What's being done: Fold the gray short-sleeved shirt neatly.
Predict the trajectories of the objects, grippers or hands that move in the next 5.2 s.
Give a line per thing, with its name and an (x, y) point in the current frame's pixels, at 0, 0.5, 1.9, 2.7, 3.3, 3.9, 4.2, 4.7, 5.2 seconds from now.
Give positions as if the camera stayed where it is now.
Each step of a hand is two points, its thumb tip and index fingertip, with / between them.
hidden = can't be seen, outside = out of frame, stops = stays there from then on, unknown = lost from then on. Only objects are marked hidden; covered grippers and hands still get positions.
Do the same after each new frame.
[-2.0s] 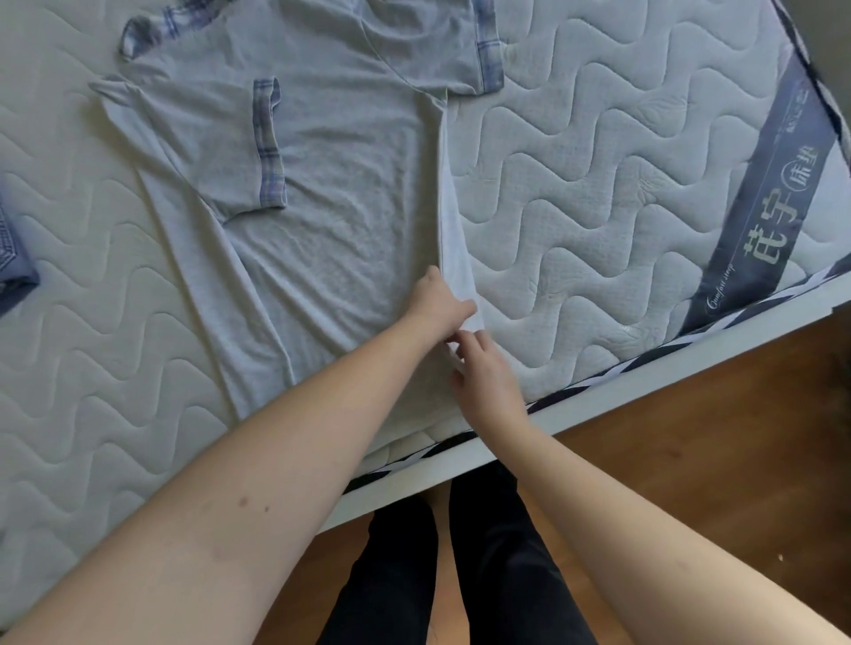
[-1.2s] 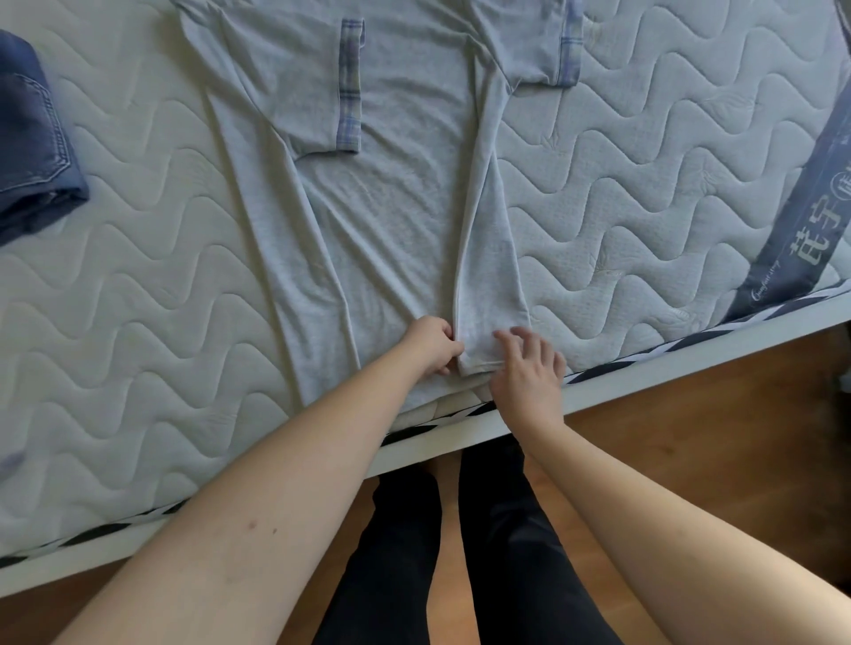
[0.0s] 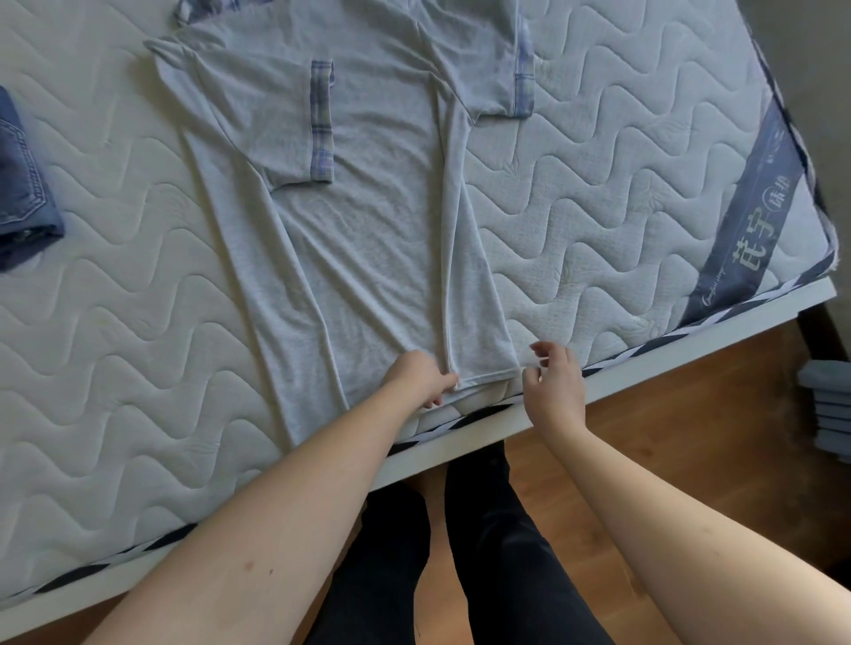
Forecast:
gray short-sleeved shirt with plaid collar: (366, 193) (364, 194) (353, 176) (350, 212) (343, 194) (342, 199) (341, 187) (345, 200) (348, 200)
left hand: (452, 373)/(438, 392) (443, 237)/(436, 231) outside (360, 86)/(336, 92) (325, 37)/(314, 48) (339, 91)/(317, 105) (406, 183)/(399, 198) (437, 286)/(432, 284) (461, 346)/(456, 344)
right hand: (536, 368)/(532, 347) (506, 227)/(502, 208) (345, 39)/(336, 39) (434, 142)/(432, 126) (404, 176)/(395, 170) (422, 243)/(423, 240) (444, 291)/(448, 277) (487, 382)/(501, 325) (515, 361)/(513, 347)

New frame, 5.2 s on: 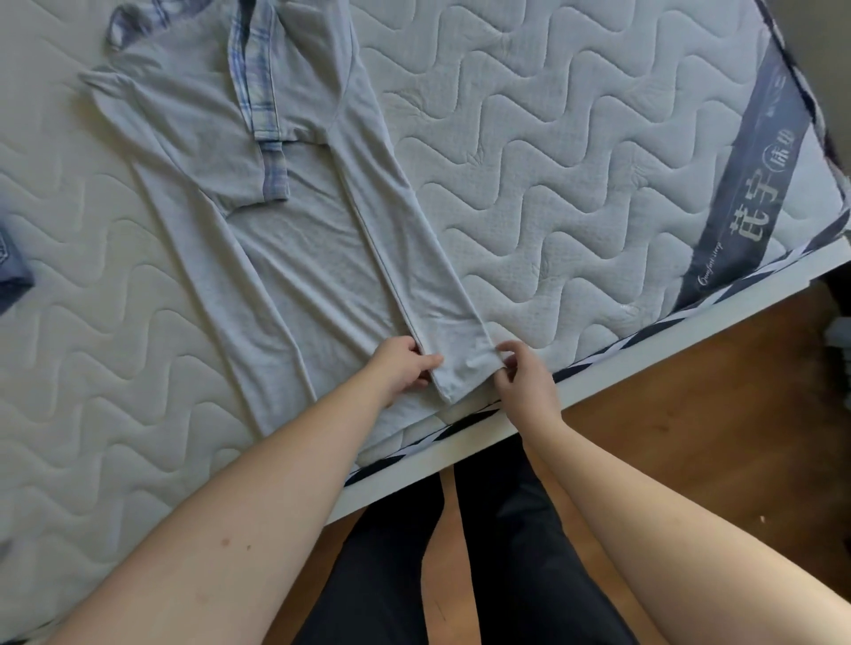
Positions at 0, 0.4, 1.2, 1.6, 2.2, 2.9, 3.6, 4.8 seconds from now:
gray short-sleeved shirt with plaid collar: (303, 219) (306, 217) (315, 223) (308, 212) (302, 204) stops
left hand: (440, 356)/(435, 354) (447, 361)/(437, 372) (381, 239)/(374, 246) (273, 74)/(236, 21) outside (261, 107)/(255, 85) (282, 23)/(269, 21) (204, 81)/(189, 57)
right hand: (497, 366)/(495, 352) (511, 378)/(511, 383) (430, 237)/(430, 207) (391, 174)/(389, 132) (369, 123)/(362, 95) (341, 116)/(344, 80) (323, 81)/(314, 41) (306, 134)/(316, 101)

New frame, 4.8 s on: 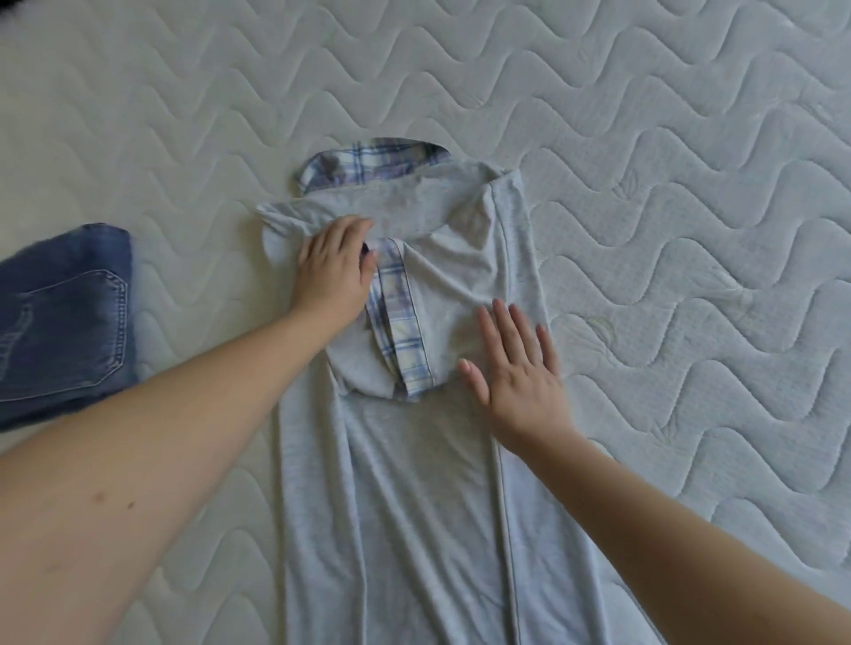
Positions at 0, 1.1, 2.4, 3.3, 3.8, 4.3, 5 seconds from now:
gray short-sleeved shirt with plaid collar: (423, 406) (428, 397) (419, 422) (407, 436) (409, 433) (405, 447) (410, 492)
left hand: (372, 251)/(365, 221) (277, 208)/(266, 218) (298, 405)/(301, 408) (294, 565)/(316, 554) (308, 612)/(316, 606) outside outside
right hand: (465, 358)/(485, 307) (357, 240)/(367, 236) (287, 470)/(293, 454) outside outside outside/(595, 638) outside

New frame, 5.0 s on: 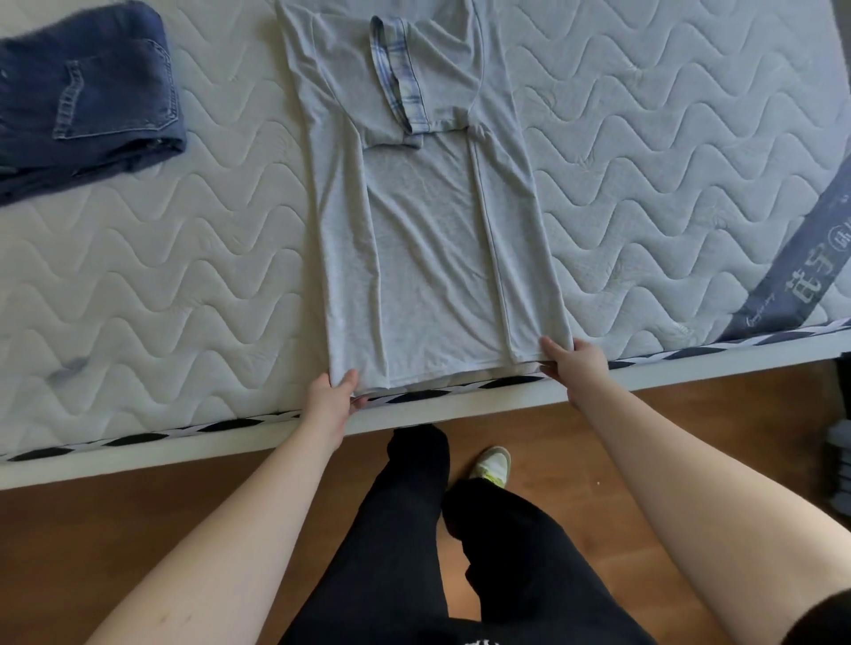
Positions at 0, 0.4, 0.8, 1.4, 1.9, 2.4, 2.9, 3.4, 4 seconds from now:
gray short-sleeved shirt with plaid collar: (425, 180) (444, 237) (474, 338) (483, 343) (443, 226) (439, 168) (434, 174) (435, 189) (432, 165)
left hand: (355, 369)/(356, 369) (351, 418)/(321, 405) (382, 573)/(379, 531) (344, 513)/(358, 505) (305, 314)/(329, 293) (293, 119)/(326, 118) (325, 80)/(334, 82) (350, 109)/(336, 99) (352, 108)/(347, 97)
right hand: (543, 339)/(546, 344) (588, 382)/(594, 359) (610, 531)/(610, 498) (656, 470)/(644, 456) (615, 280)/(595, 271) (553, 91)/(534, 100) (513, 54)/(495, 54) (476, 93)/(488, 76) (476, 89)/(485, 80)

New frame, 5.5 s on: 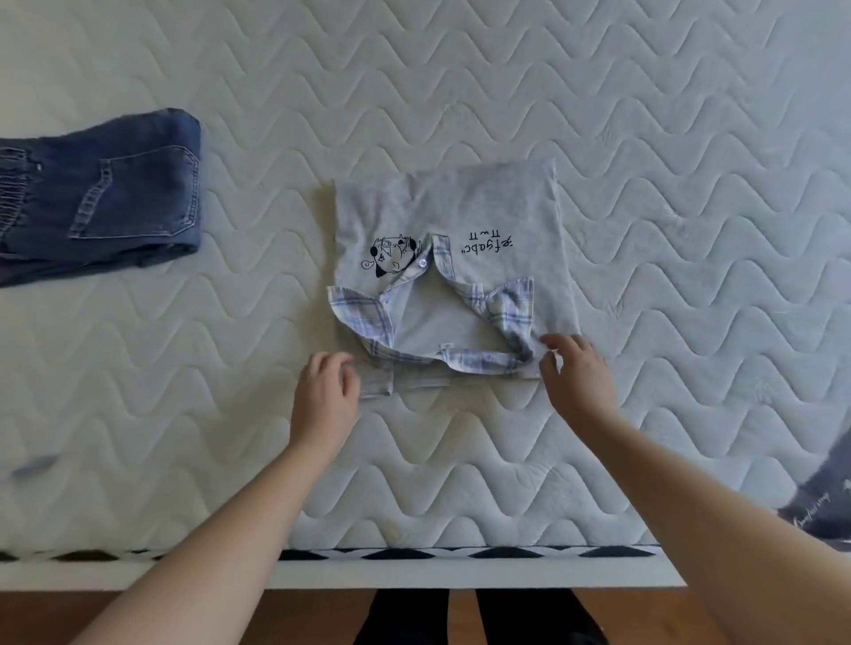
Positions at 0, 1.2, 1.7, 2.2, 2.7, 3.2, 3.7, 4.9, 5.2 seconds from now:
left hand: (348, 370)/(351, 364) (410, 388)/(404, 368) (387, 378)/(392, 352) (376, 350)/(356, 362) (365, 338)/(363, 318) (386, 369)/(360, 381) (401, 362)/(410, 358) (394, 342)/(382, 336) (407, 355)/(407, 347)
right hand: (547, 355)/(541, 339) (501, 364)/(499, 384) (502, 360)/(498, 365) (516, 349)/(539, 359) (535, 332)/(532, 325) (510, 354)/(512, 378) (502, 358)/(497, 360) (500, 334)/(517, 314) (492, 324)/(505, 304)

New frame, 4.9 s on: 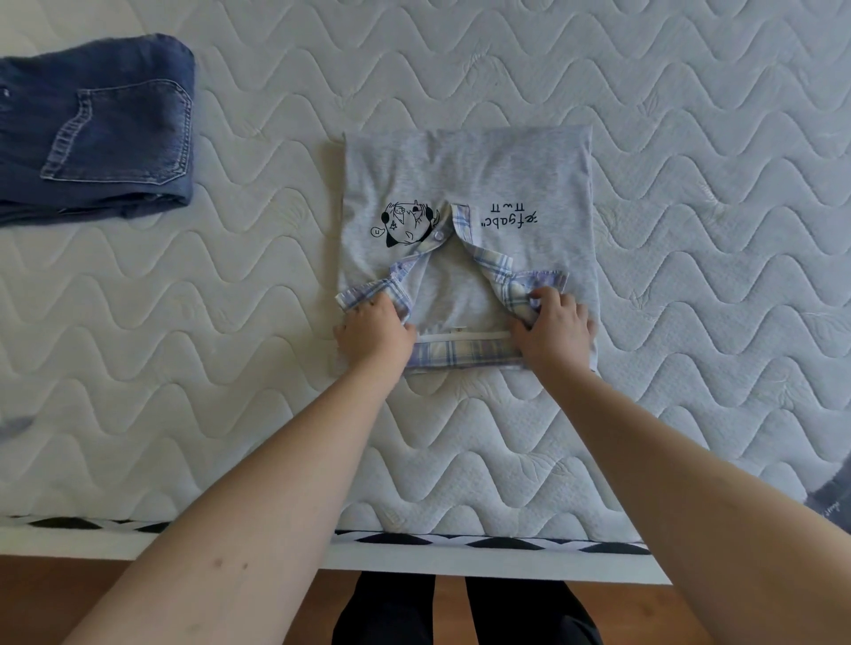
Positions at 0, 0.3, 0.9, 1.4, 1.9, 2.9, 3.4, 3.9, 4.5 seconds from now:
left hand: (403, 319)/(390, 312) (416, 334)/(417, 325) (436, 289)/(446, 280) (425, 292)/(408, 250) (416, 293)/(413, 287) (411, 350)/(421, 312) (357, 312)/(340, 299) (353, 311)/(343, 320) (351, 325)/(356, 334)
right hand: (517, 318)/(536, 297) (510, 307)/(525, 286) (504, 262)/(509, 264) (465, 278)/(459, 280) (517, 288)/(526, 284) (525, 360)/(522, 317) (575, 325)/(600, 308) (578, 306)/(585, 322) (581, 313)/(577, 320)

